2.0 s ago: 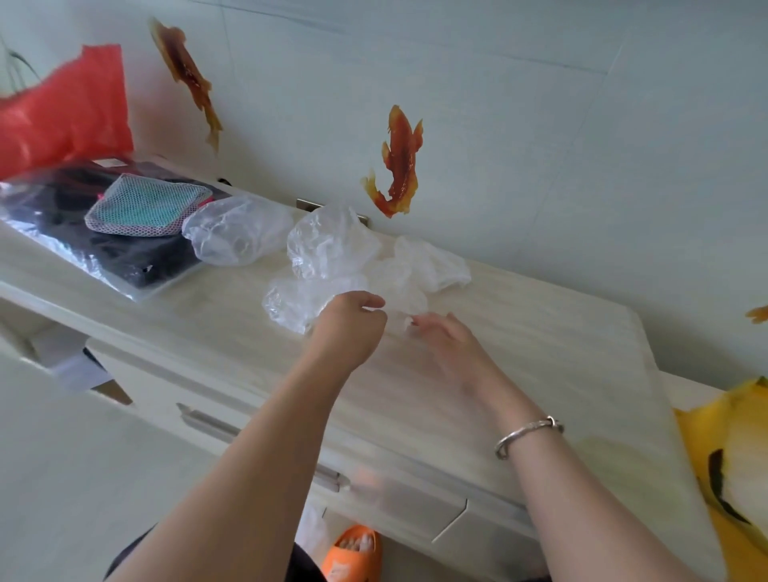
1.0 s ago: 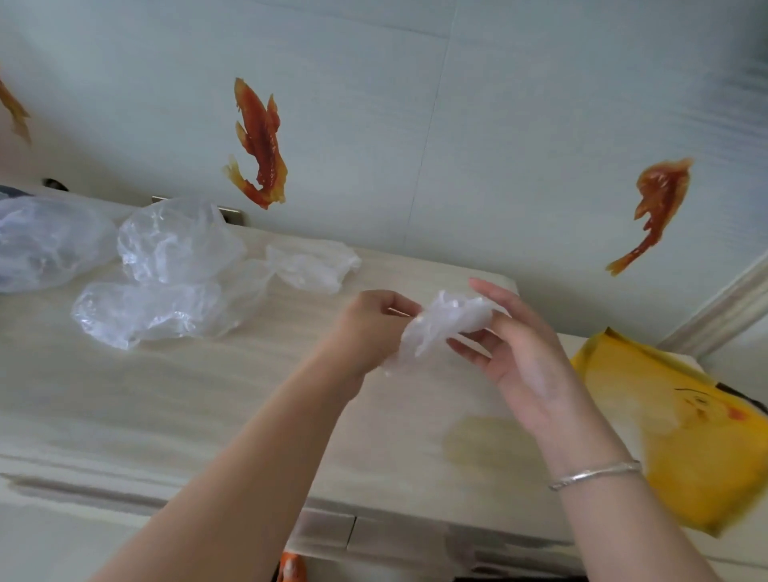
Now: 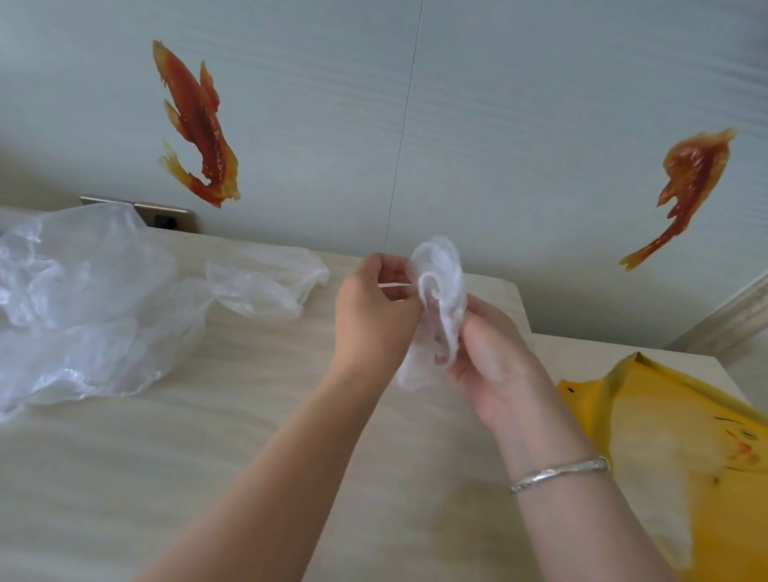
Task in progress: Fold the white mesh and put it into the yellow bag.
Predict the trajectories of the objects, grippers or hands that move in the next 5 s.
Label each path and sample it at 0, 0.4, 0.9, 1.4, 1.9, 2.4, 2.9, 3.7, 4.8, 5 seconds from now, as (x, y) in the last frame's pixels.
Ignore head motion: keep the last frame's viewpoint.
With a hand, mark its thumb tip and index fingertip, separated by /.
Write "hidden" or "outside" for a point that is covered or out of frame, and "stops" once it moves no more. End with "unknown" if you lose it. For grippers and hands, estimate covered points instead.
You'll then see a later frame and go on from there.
translucent white elastic cover: (434, 310) (429, 300) (453, 310) (420, 302) (446, 323) (407, 325) (431, 331) (403, 348) stops
left hand: (410, 296)/(413, 273) (396, 287)/(394, 267) (392, 252)/(412, 282) (355, 246)/(371, 268) (370, 248)/(366, 307) (381, 265)/(376, 293) (358, 270)/(348, 301) (401, 386)/(376, 302) (351, 320)/(343, 336) (331, 317)/(333, 313)
right hand: (415, 295)/(409, 305) (430, 308)/(423, 300) (476, 277)/(474, 282) (476, 262)/(446, 296) (475, 271)/(467, 296) (457, 272)/(427, 314) (458, 303)/(475, 305) (420, 395)/(426, 325) (449, 322)/(465, 350) (450, 320)/(463, 333)

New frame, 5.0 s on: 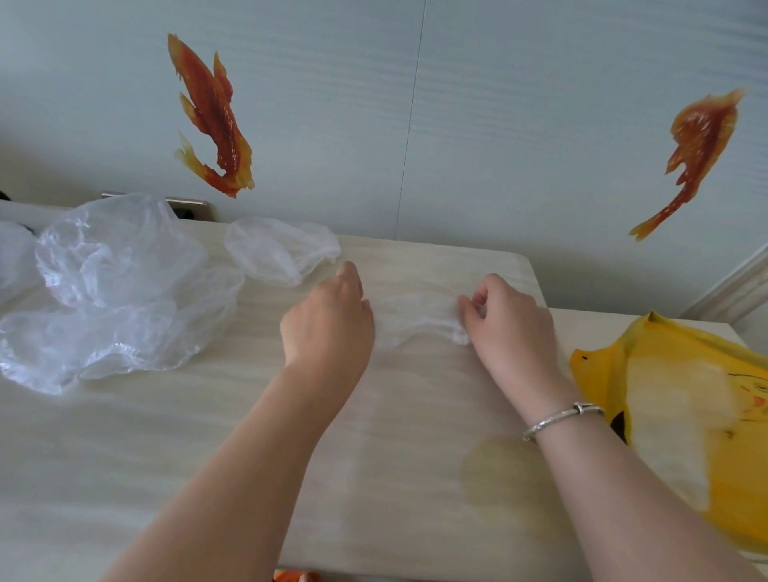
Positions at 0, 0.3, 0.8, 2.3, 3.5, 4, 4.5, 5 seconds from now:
translucent white elastic cover: (418, 317) (433, 316) (412, 315) (466, 324) (456, 322) (458, 325) (461, 313) (457, 307)
left hand: (353, 292)/(354, 288) (398, 311)/(414, 306) (412, 321)/(408, 296) (452, 337)/(434, 342) (430, 348)/(452, 334) (429, 355)/(451, 340) (443, 326)/(439, 338) (436, 298)/(425, 311)
right hand: (467, 290)/(479, 302) (469, 294)/(476, 290) (417, 324)/(421, 282) (494, 330)/(504, 358) (476, 328)/(463, 320) (491, 373)/(468, 322) (480, 324)/(478, 325) (474, 289)/(480, 296)

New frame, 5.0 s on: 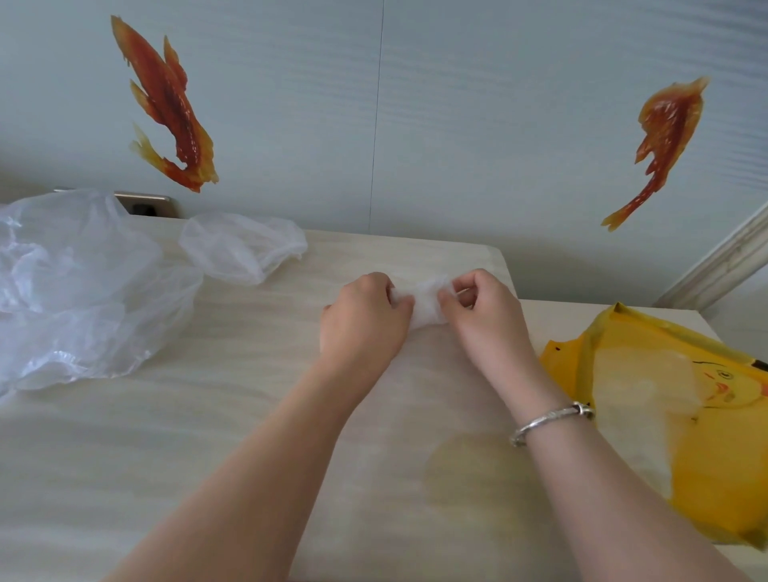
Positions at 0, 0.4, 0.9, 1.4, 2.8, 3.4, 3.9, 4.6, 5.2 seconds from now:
translucent white elastic cover: (425, 302) (433, 294) (427, 288) (529, 357) hidden hidden hidden hidden hidden
translucent white elastic cover: (242, 247) (242, 247) (242, 247) (242, 247) (242, 247) (242, 247) (242, 247) (364, 285) (440, 289)
left hand: (403, 293)/(392, 307) (419, 289)/(422, 284) (412, 270)/(393, 263) (519, 337)/(501, 309) (492, 362)/(492, 364) (242, 287)/(251, 293) (169, 284)/(189, 282) (323, 287)/(345, 296) (363, 269)/(359, 271)
right hand: (442, 283)/(448, 290) (450, 290)/(457, 280) (445, 278)/(449, 274) (530, 361)/(539, 339) (586, 363)/(560, 348) (286, 311)/(282, 287) (253, 302)/(241, 271) (362, 277)/(388, 257) (501, 253)/(492, 257)

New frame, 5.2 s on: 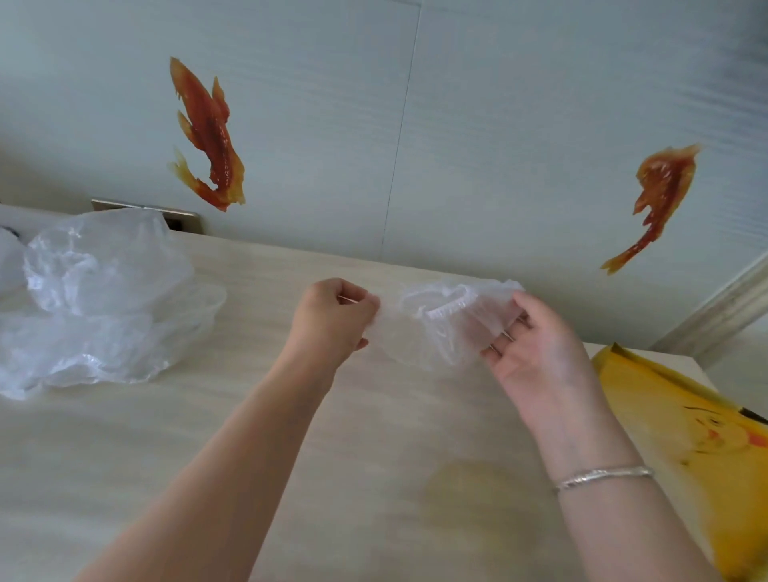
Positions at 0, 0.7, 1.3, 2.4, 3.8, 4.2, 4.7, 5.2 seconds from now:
translucent white elastic cover: (446, 319) (397, 317) (420, 316) (384, 354) (380, 351) (390, 332) (381, 332) (394, 329)
left hand: (376, 295)/(372, 297) (372, 269)/(372, 286) (337, 256)/(349, 293) (331, 297)/(327, 276) (364, 413)/(366, 340) (346, 331)/(335, 342) (327, 310)/(329, 316) (344, 322)/(362, 319)
right hand: (505, 291)/(497, 294) (440, 271)/(414, 309) (455, 282)/(442, 294) (435, 309)/(434, 291) (427, 365)/(407, 354) (433, 308)/(442, 353) (422, 310)/(439, 339) (425, 312)/(438, 327)

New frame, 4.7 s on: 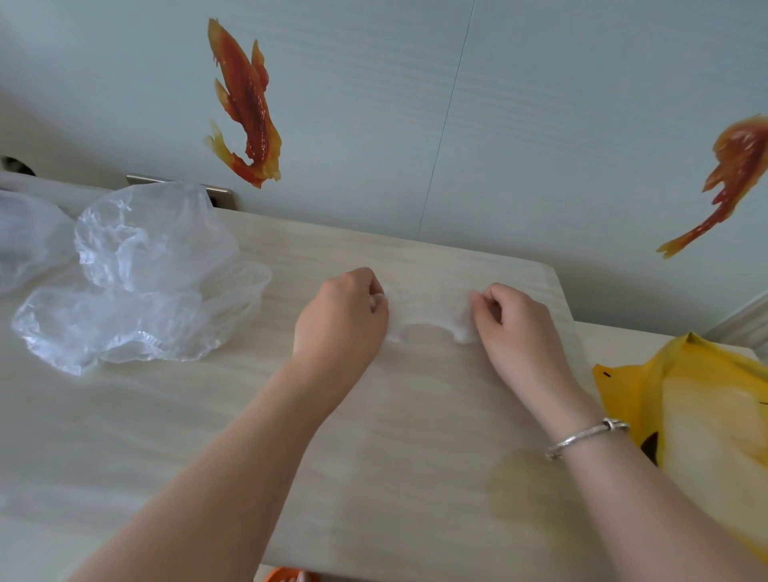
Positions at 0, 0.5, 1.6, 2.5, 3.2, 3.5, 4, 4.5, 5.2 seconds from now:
translucent white elastic cover: (428, 316) (442, 313) (408, 316) (486, 342) (486, 358) (473, 353) (476, 351) (476, 350) (476, 380)
left hand: (376, 292)/(377, 297) (394, 304)/(413, 301) (381, 299)/(390, 280) (452, 384)/(454, 369) (471, 368)/(456, 400) (450, 387)/(448, 370) (438, 384)/(481, 381) (446, 384)/(486, 381) (461, 330)/(445, 340)
right hand: (475, 293)/(493, 324) (476, 295)/(491, 311) (416, 325)/(418, 280) (485, 405)/(481, 406) (513, 370)/(542, 406) (493, 361)/(516, 367) (490, 350)/(500, 339) (490, 344)/(501, 324) (525, 384)/(517, 388)

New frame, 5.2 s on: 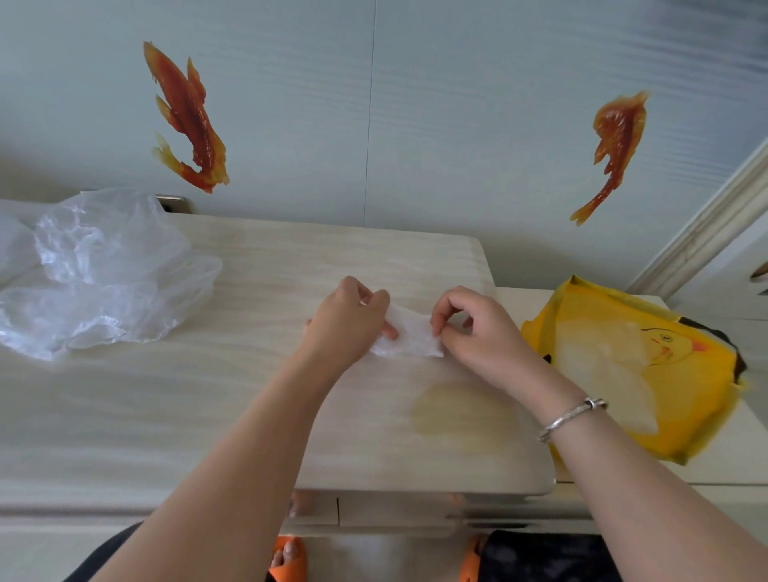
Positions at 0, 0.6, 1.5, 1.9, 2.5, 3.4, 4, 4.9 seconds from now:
translucent white elastic cover: (408, 335) (411, 335) (412, 337) (417, 334) (420, 322) (564, 378) (579, 370) hidden
left hand: (386, 291)/(376, 303) (375, 323)/(395, 297) (402, 338)/(401, 297) (382, 341)/(410, 325) (401, 318)/(409, 315) (565, 348)/(558, 353) (521, 328)/(532, 330) (187, 336)/(181, 324)
right hand: (445, 331)/(436, 333) (414, 342)/(420, 317) (415, 344)/(417, 296) (420, 347)/(419, 301) (432, 323)/(424, 316) (579, 375)/(562, 356) (604, 335)/(591, 316) (228, 344)/(218, 330)

